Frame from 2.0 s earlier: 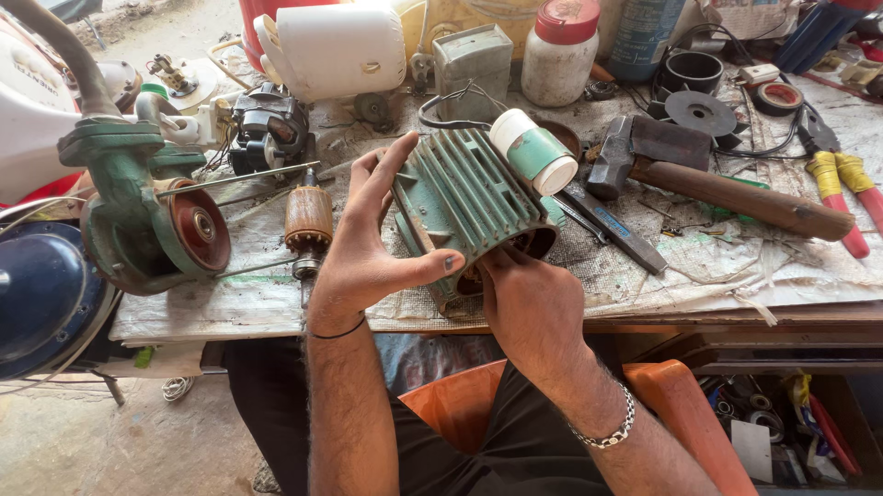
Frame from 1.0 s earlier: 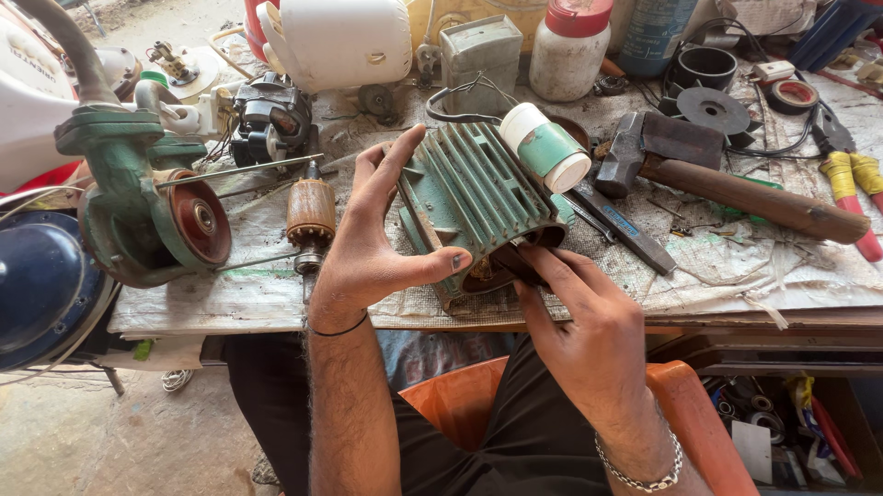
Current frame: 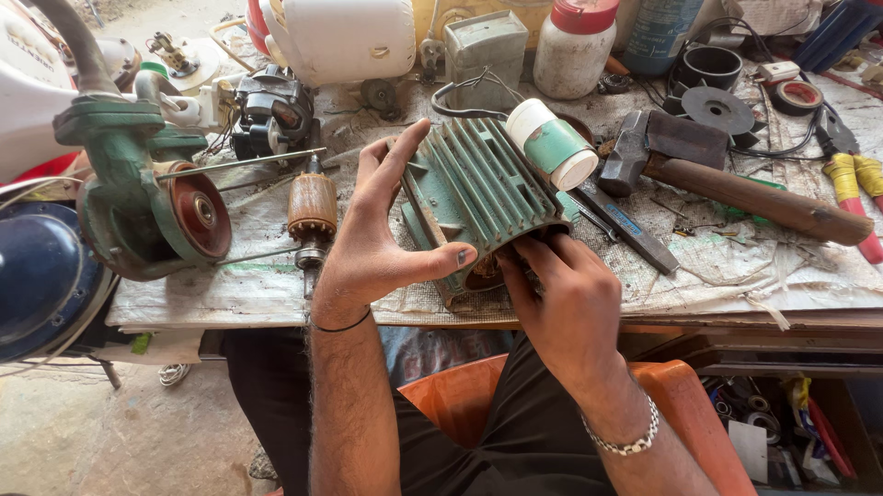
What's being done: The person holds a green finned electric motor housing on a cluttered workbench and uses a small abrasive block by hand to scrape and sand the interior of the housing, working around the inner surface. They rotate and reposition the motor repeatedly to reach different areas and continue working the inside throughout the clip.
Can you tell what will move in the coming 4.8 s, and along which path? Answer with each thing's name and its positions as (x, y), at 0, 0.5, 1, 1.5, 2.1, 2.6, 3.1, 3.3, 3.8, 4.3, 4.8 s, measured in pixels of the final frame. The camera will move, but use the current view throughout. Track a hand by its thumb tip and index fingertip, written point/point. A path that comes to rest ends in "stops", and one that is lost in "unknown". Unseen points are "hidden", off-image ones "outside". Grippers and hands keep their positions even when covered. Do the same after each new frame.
folded brown sandpaper: hidden hidden hidden hidden hidden (560, 260) (602, 289) (614, 301) (615, 297) (606, 291) (601, 291)
left hand: (464, 256)/(423, 123) (466, 252)/(425, 123) (465, 252)/(424, 122) (463, 253)/(421, 119) (462, 258)/(421, 120) (476, 269)/(414, 121) (567, 289)/(585, 255) (566, 324)/(576, 296) (570, 336)/(583, 289) (548, 331)/(547, 309) (551, 333)/(531, 317)
right hand: (509, 260)/(519, 240) (512, 254)/(515, 238) (508, 250)/(514, 238) (505, 247)/(506, 239) (507, 251)/(513, 242) (595, 283)/(588, 260) (599, 325)/(614, 281) (609, 316)/(638, 274) (632, 321)/(651, 280) (623, 292)/(657, 294) (617, 292)/(654, 288)

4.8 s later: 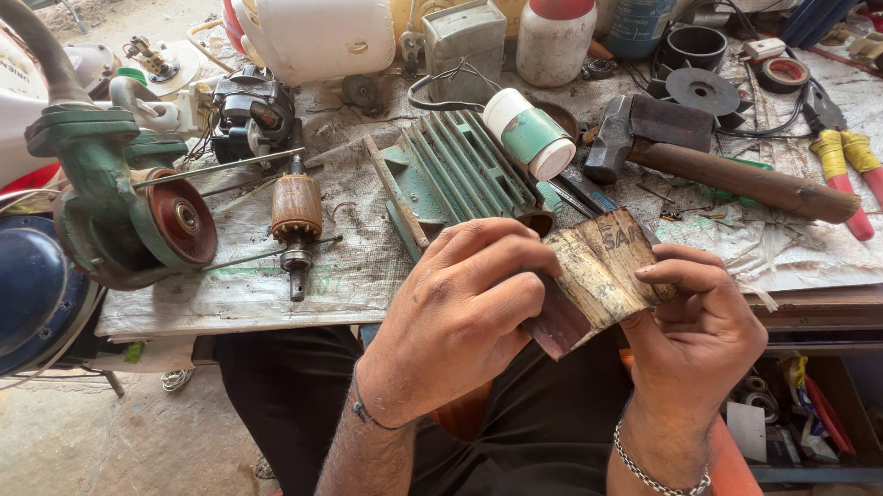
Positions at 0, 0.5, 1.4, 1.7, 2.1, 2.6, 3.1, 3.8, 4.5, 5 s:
folded brown sandpaper: (590, 280) (592, 280) (590, 289) (592, 280) (587, 281) (589, 283) (597, 258) (610, 296) (613, 297) (580, 282)
left hand: (541, 324)/(519, 309) (551, 315)/(544, 303) (572, 328)/(557, 321) (575, 319)/(576, 270) (580, 327)/(580, 269) (585, 307)/(593, 260) (596, 290)/(592, 230) (583, 308)/(595, 287) (610, 334)/(634, 262) (579, 314)/(566, 290)
right hand: (608, 280)/(645, 274) (611, 294)/(666, 236) (630, 320)/(630, 266) (601, 313)/(646, 244) (655, 304)/(645, 255) (620, 292)/(622, 283) (613, 297)/(627, 280) (622, 298)/(636, 276) (646, 293)/(658, 285) (597, 297)/(599, 273)

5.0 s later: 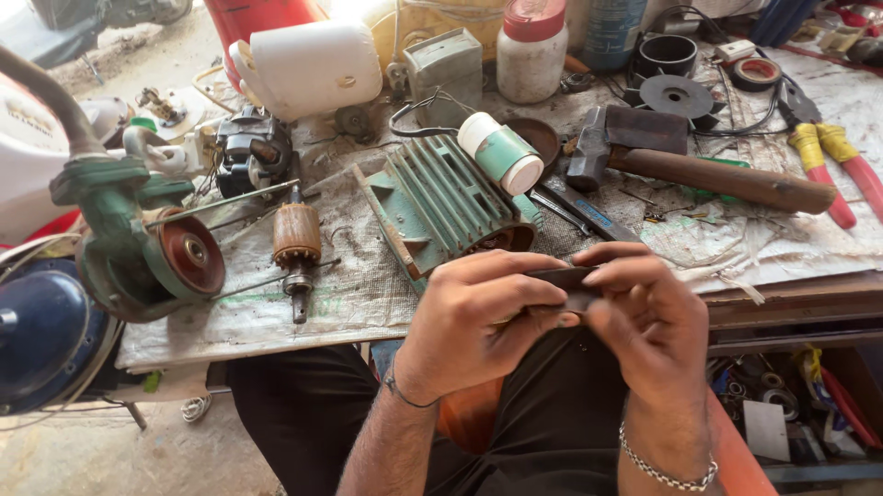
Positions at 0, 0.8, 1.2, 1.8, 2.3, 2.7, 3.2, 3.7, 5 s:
folded brown sandpaper: (571, 288) (560, 277) (568, 280) (585, 283) (603, 276) (613, 278) (615, 271) (605, 261) (604, 260)
left hand: (571, 320)/(557, 297) (558, 285)/(546, 273) (569, 311)/(560, 293) (589, 300)/(573, 289) (597, 309)/(590, 281) (610, 310)/(598, 293) (604, 287)/(600, 283) (598, 285)/(589, 279) (586, 269)/(572, 265)
right hand: (590, 302)/(590, 278) (558, 312)/(582, 261) (582, 310)/(593, 284) (603, 305)/(603, 302) (620, 310)/(635, 287) (633, 309)/(639, 303) (626, 289)/(637, 298) (615, 289)/(633, 289) (621, 280)/(641, 259)

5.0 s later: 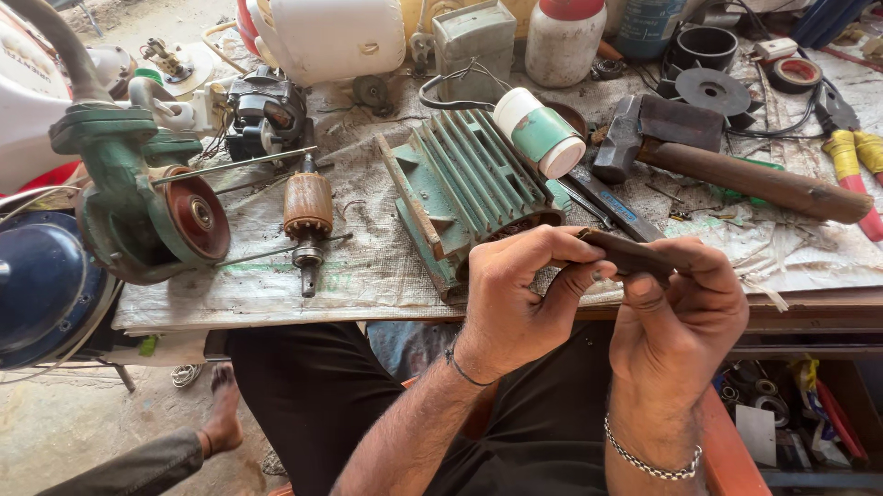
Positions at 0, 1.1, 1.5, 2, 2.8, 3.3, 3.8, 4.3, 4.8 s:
folded brown sandpaper: (624, 255) (586, 255) (573, 253) (590, 272) (540, 268) (508, 248) (503, 243) (498, 239) (494, 235)
left hand: (604, 263)/(591, 257) (564, 274)/(560, 256) (570, 275)/(561, 258) (588, 287)/(576, 272) (507, 231)/(465, 147) (493, 224)/(437, 220) (467, 188)/(436, 213) (461, 192)/(433, 213) (437, 187)/(420, 193)
right hand: (638, 277)/(660, 256) (576, 287)/(618, 234) (574, 285)/(599, 238) (590, 284)/(599, 258) (564, 298)/(564, 266) (510, 275)/(509, 235) (495, 261)/(505, 261) (495, 250)/(499, 253) (493, 270)/(510, 278)

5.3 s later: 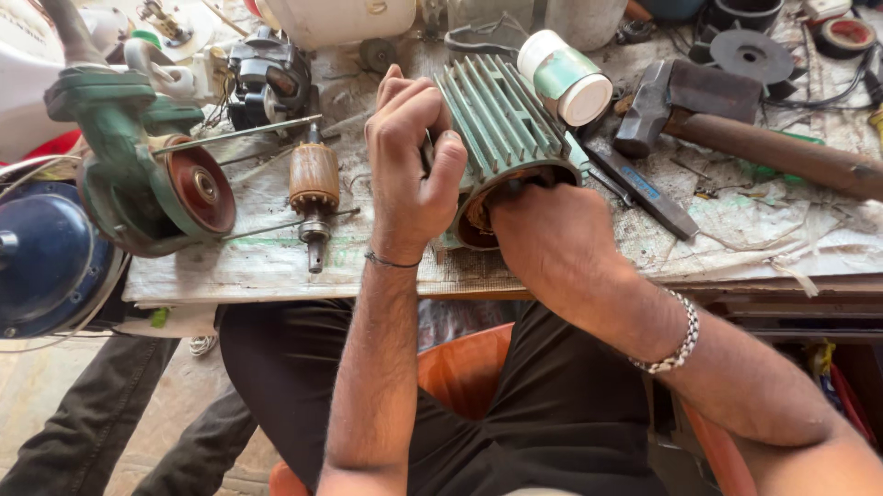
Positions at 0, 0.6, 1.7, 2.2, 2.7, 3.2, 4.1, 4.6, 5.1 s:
folded brown sandpaper: (506, 201) (507, 189) hidden hidden hidden hidden hidden (528, 190) (525, 191)
left hand: (453, 140)/(426, 147) (449, 124)/(424, 133) (461, 123)/(432, 132) (466, 119)/(435, 128) (468, 121)/(439, 128) (471, 118)/(440, 128) (467, 121)/(437, 134) (470, 130)/(440, 139) (474, 133)/(443, 142)
right hand: (519, 226)/(524, 242) (518, 228)/(533, 244) (547, 218)/(517, 206) (530, 214)/(518, 198) (538, 221)/(529, 208) (545, 217)/(525, 195) (549, 234)/(541, 223) (559, 243)/(558, 248) (555, 245)/(523, 216)

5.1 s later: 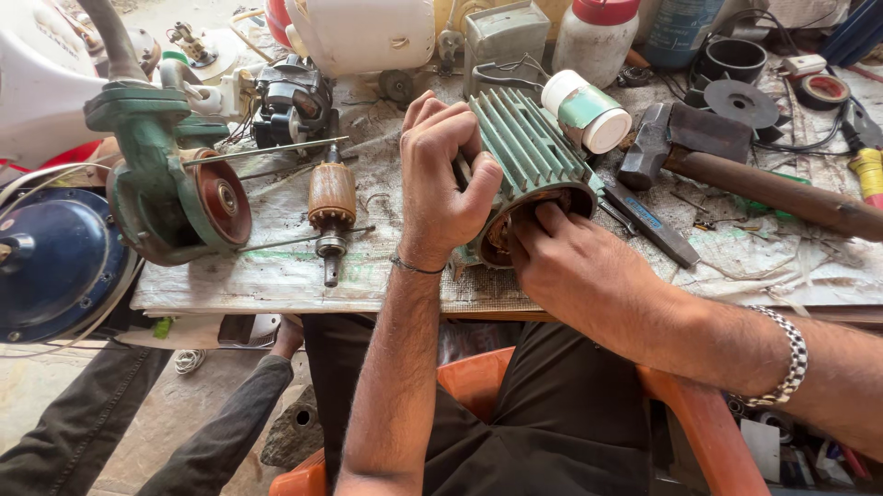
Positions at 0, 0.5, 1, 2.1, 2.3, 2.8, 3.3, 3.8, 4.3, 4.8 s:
green finned motor housing with capacitor: (523, 160) (523, 160) (521, 160) (511, 178) (508, 179) (507, 181) (502, 182) (504, 182) (498, 184) (493, 188)
left hand: (486, 161)/(456, 168) (485, 161)/(457, 169) (484, 160)/(453, 169) (481, 195)/(452, 200) (477, 201)/(450, 205) (473, 201)/(447, 206) (468, 205)/(441, 209) (470, 203)/(446, 208) (465, 210)/(438, 213) (459, 218)/(431, 220)
right hand: (558, 270)/(528, 242) (541, 247)/(535, 234) (542, 254)/(545, 256) (545, 275)/(538, 263) (540, 269)/(530, 253) (530, 265)/(518, 239) (538, 278)/(523, 238) (531, 260)/(521, 248) (517, 263)/(516, 265) (517, 285)/(509, 272)

